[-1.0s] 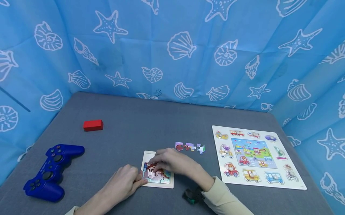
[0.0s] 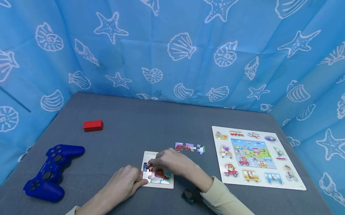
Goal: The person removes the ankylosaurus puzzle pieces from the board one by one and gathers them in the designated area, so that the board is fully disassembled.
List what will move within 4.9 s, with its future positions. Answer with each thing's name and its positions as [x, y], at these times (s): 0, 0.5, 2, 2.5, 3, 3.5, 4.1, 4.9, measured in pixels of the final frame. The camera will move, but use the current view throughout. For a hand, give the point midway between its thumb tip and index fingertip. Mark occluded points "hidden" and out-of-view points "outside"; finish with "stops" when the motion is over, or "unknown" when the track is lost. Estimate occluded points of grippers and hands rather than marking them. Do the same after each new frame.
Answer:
blue and red puzzle piece with dinosaur face: [149, 167] [149, 168] [148, 168] [150, 172] [153, 169] [180, 158] stops
right hand: [155, 168] [154, 167] [155, 168] [157, 174] [159, 170] [184, 160] [185, 159] [180, 158]

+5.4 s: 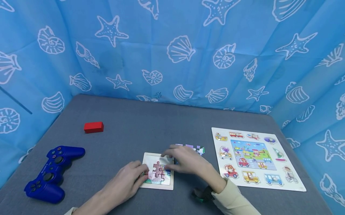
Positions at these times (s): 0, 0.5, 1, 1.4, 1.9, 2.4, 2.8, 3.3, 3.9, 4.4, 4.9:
right hand: [166, 163] [162, 168] [161, 170] [161, 169] [161, 169] [161, 167] [163, 167] [164, 167] [162, 169] [164, 176] [161, 175]

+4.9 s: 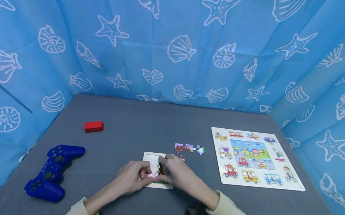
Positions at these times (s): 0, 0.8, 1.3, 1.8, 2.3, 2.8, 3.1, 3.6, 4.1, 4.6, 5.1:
red dinosaur body puzzle piece: [160, 167] [157, 164] [156, 164] [163, 161] [191, 157] [191, 159] [191, 159] [190, 159] hidden hidden hidden
right hand: [161, 174] [159, 167] [157, 166] [164, 165] [191, 159] [191, 162] [191, 161] [189, 161] [172, 166] [166, 171] [166, 171]

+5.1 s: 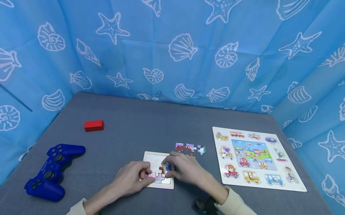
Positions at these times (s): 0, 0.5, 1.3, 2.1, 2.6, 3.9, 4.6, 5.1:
blue puzzle piece with dinosaur tail: [166, 168] [166, 169] [167, 167] [199, 160] [203, 160] hidden [204, 160] [204, 160]
right hand: [167, 171] [168, 171] [170, 168] [199, 161] [205, 161] [184, 163] [166, 174] [156, 174]

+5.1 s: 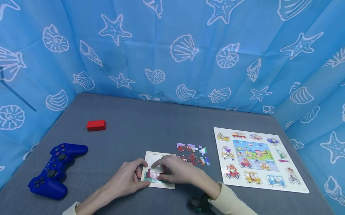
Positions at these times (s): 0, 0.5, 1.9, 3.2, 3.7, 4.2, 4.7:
teal and dark red corner puzzle piece: [149, 176] [149, 176] [161, 169] [160, 165] [162, 164] [192, 163] [184, 176]
right hand: [158, 174] [155, 175] [153, 173] [161, 165] [165, 165] [192, 165] [185, 178]

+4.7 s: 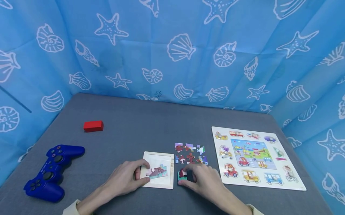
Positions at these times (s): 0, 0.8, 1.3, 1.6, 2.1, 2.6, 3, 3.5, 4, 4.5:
right hand: [184, 177] [184, 174] [161, 170] [156, 173] [154, 176] [154, 176] [153, 174] [154, 176] [156, 176] [154, 174]

